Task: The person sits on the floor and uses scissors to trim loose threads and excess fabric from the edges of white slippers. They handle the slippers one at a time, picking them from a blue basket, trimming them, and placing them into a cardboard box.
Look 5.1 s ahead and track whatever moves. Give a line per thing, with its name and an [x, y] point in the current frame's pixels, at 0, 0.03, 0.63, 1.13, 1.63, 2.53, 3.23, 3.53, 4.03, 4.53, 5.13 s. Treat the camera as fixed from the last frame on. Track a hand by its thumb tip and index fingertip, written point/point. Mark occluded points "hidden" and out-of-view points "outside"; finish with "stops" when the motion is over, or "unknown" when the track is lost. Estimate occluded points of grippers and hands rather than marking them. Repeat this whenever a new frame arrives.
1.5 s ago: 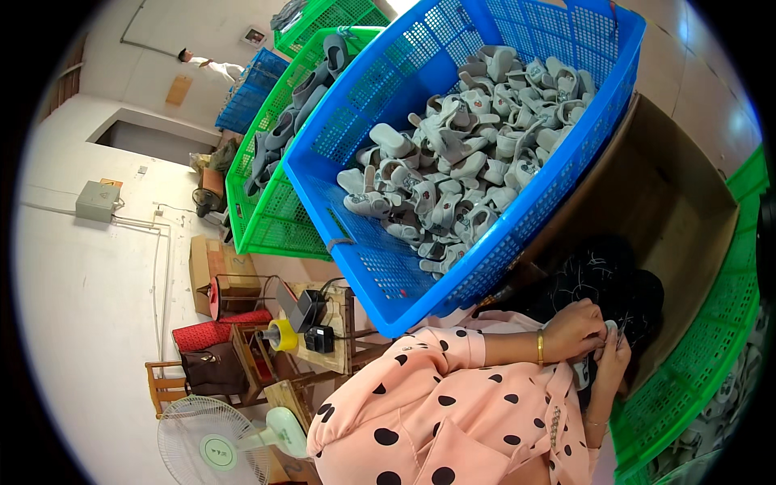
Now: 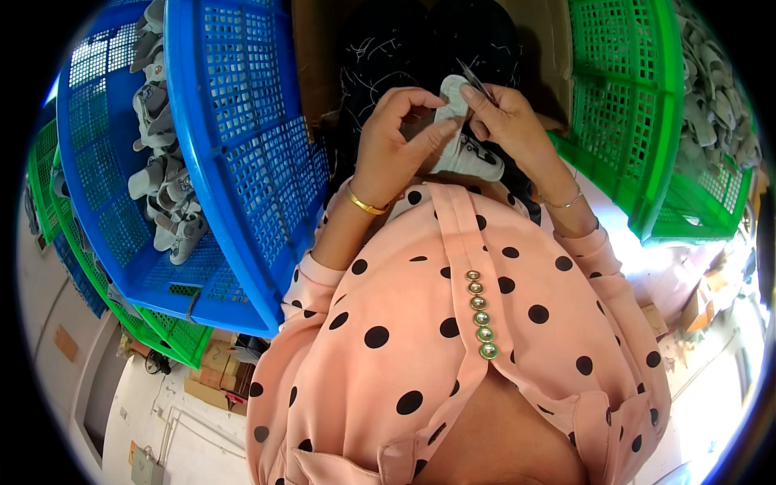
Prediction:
white fabric slipper upper: [460, 138] [460, 141] [428, 143] [425, 146] [427, 141] [420, 127] [410, 128] [414, 132] [423, 135] [426, 135] [418, 144]
small metal scissors: [477, 84] [477, 84] [470, 127] [459, 134] [460, 126] hidden [414, 111] [421, 112] [441, 106] [437, 114] [422, 134]
left hand: [448, 125]/[438, 109] [453, 128]/[439, 108] [404, 116]/[416, 114] [407, 113]/[420, 106] [414, 111]/[422, 111] [402, 99]/[412, 99] [391, 99]/[395, 102] [398, 100]/[403, 100] [408, 102]/[410, 107] [411, 101]/[410, 108] [405, 112]/[407, 113]
right hand: [462, 88]/[461, 113] [462, 88]/[461, 113] [459, 143]/[491, 128] [454, 146]/[489, 140] [455, 137]/[483, 128] [442, 122]/[475, 121] [422, 119]/[432, 110] [427, 121]/[433, 111] [435, 120]/[445, 113] [443, 128]/[448, 118] [432, 140]/[445, 130]

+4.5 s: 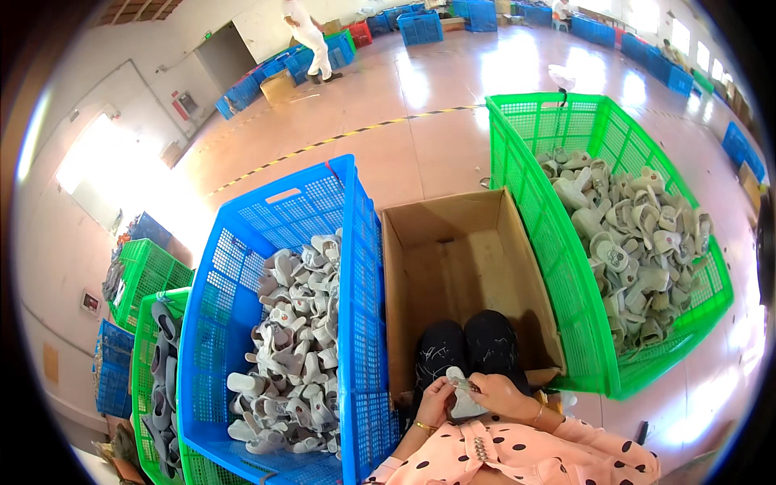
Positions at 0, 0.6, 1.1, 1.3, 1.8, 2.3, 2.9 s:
white fabric slipper upper: [463, 399] [459, 405] [464, 413] [461, 418] stops
small metal scissors: [468, 386] [460, 397] [484, 376] [482, 398] [474, 408] stops
left hand: [454, 381]/[454, 384] [451, 387]/[452, 388] [452, 397]/[459, 394] [448, 400]/[455, 395] stops
right hand: [472, 392]/[474, 387] [465, 399]/[472, 393] [476, 384]/[482, 384] [474, 404]/[492, 395] [472, 414]/[492, 408] stops

